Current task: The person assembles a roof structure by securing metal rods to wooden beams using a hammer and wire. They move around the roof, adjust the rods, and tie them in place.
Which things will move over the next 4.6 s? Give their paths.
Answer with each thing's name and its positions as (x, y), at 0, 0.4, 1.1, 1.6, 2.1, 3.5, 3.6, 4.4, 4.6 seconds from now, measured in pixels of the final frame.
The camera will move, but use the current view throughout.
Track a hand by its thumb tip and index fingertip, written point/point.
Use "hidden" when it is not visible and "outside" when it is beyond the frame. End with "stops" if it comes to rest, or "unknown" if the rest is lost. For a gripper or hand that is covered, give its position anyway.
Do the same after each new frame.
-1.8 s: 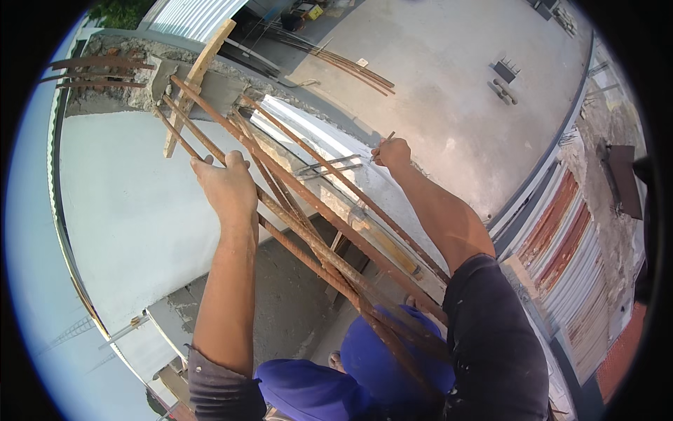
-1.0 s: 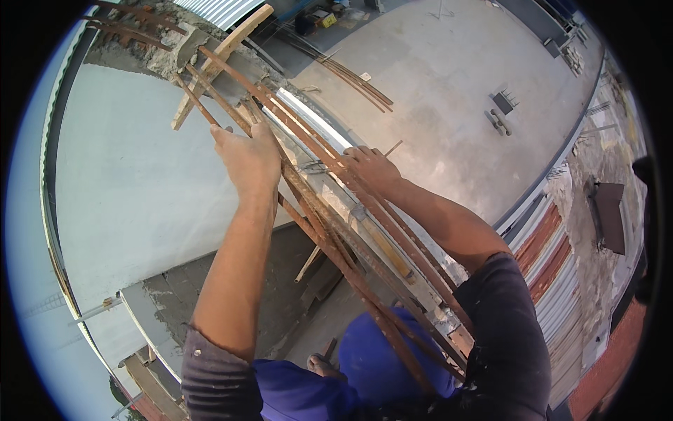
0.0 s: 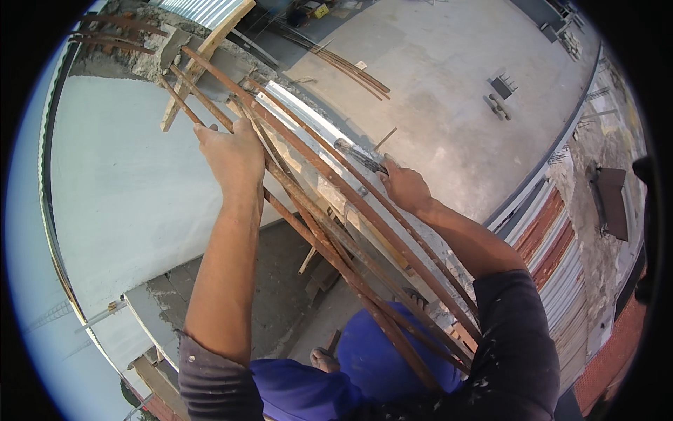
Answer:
long steel pincers: (362, 158) (372, 143) (386, 159) (391, 164) (361, 149) (326, 152) stops
wooden-handled claw hammer: (375, 234) (375, 234) (375, 234) (375, 234) (375, 234) (375, 234) (375, 234) (454, 123) (417, 148)
right hand: (379, 173)/(387, 167) (394, 161)/(395, 154) (404, 173)/(404, 169) (390, 163)/(392, 164) (372, 165)/(373, 151) (383, 149)/(387, 156) (382, 157)/(389, 160) (444, 136)/(445, 139) (422, 152)/(422, 153)

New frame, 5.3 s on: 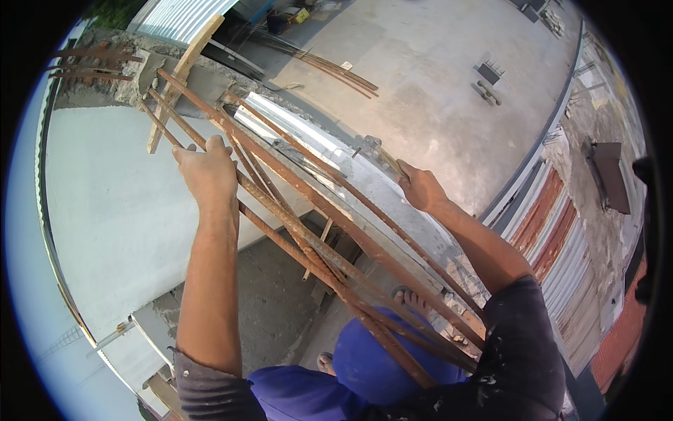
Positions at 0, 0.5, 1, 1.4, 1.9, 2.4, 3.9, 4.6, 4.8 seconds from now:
long steel pincers: (305, 164) (305, 164) (305, 164) (305, 164) (305, 164) (305, 164) (376, 166) (373, 154) (372, 161)
wooden-handled claw hammer: (393, 164) (391, 235) stops
right hand: (400, 180)/(400, 162) (405, 244)/(399, 230) (350, 149)/(357, 160) (353, 148)/(360, 155) (355, 147)/(355, 156) (332, 157)/(335, 138) (393, 179)/(382, 161) (396, 161)/(392, 153) (398, 168)/(388, 157)

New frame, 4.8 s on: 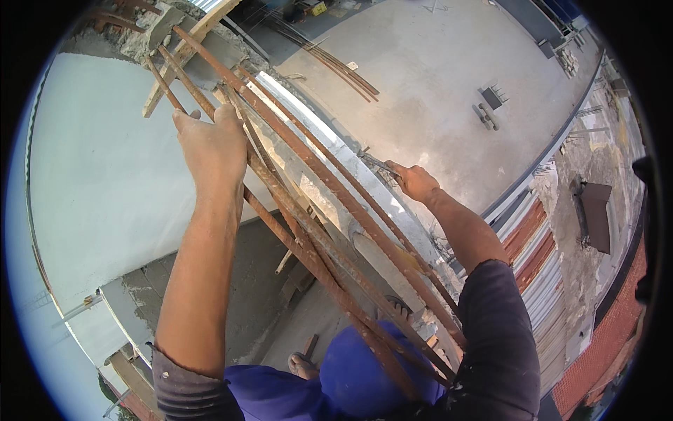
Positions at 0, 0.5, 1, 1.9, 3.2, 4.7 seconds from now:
long steel pincers: (380, 164) (383, 165) (379, 156) (394, 155) (328, 156) (328, 156)
left hand: (223, 109)/(186, 117) (224, 106)/(198, 112) (226, 107)/(199, 113) (227, 111)/(186, 117) (227, 109)/(193, 114) (235, 113)/(186, 115)
right hand: (399, 176)/(391, 163) (403, 178)/(391, 166) (399, 165)/(396, 162) (408, 180)/(404, 171) (357, 150)/(358, 160) (367, 153)/(371, 153)

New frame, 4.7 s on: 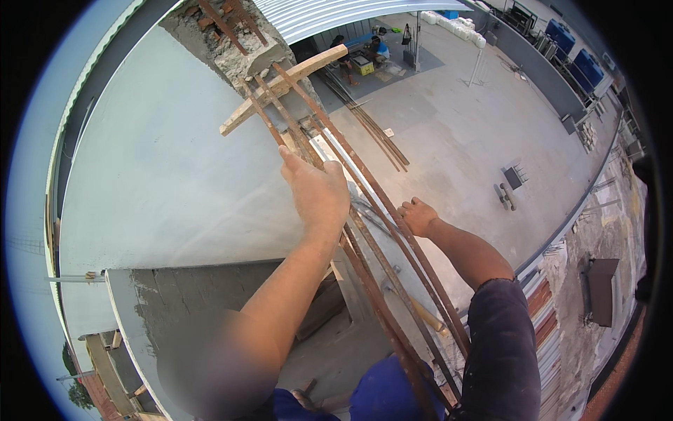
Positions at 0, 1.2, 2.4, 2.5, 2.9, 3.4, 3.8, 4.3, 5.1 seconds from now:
right hand: (404, 222)/(406, 222) (399, 216)/(395, 221) (398, 211)/(393, 219) (396, 213)/(392, 220) (400, 214)/(395, 219) (405, 211)/(404, 219) (406, 212)/(401, 218) (405, 210)/(403, 221) (403, 210)/(398, 215)

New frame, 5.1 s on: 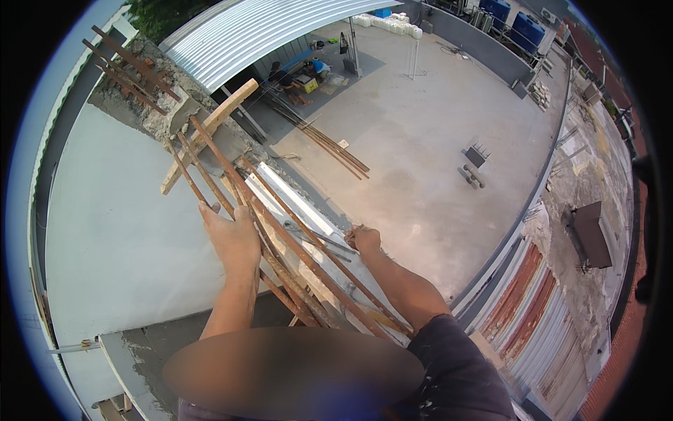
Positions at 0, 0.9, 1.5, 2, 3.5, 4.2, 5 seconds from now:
short thin metal rod: (354, 229) (361, 226) (365, 224) (410, 187) hidden outside outside
left hand: (238, 209)/(204, 205) (244, 207)/(204, 205) (244, 203)/(204, 203) (246, 208)/(205, 203) (239, 385)/(237, 356) outside outside
right hand: (353, 224)/(349, 230) (359, 233)/(360, 230) (354, 223)/(356, 233) (425, 169)/(416, 175) (201, 338)/(187, 307) (202, 294)/(196, 251) (300, 187)/(313, 144)

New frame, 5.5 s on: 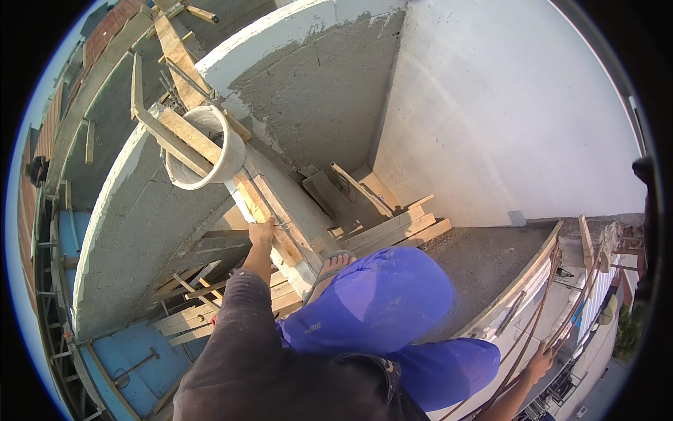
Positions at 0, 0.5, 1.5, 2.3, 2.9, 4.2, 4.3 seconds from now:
short wooden plank: (265, 217) (320, 212) hidden hidden hidden hidden hidden
left hand: (274, 216)/(263, 220) (306, 213)/(304, 216) (253, 208)/(248, 208) (269, 190)/(256, 186) (413, 310)/(416, 278) (282, 406)/(284, 357) (281, 407)/(281, 360)
right hand: (543, 342)/(550, 347) (546, 345)/(553, 353) (542, 345)/(550, 354) (535, 341)/(544, 353) (525, 342)/(536, 348) (504, 366)/(514, 368) (519, 355)/(528, 365)

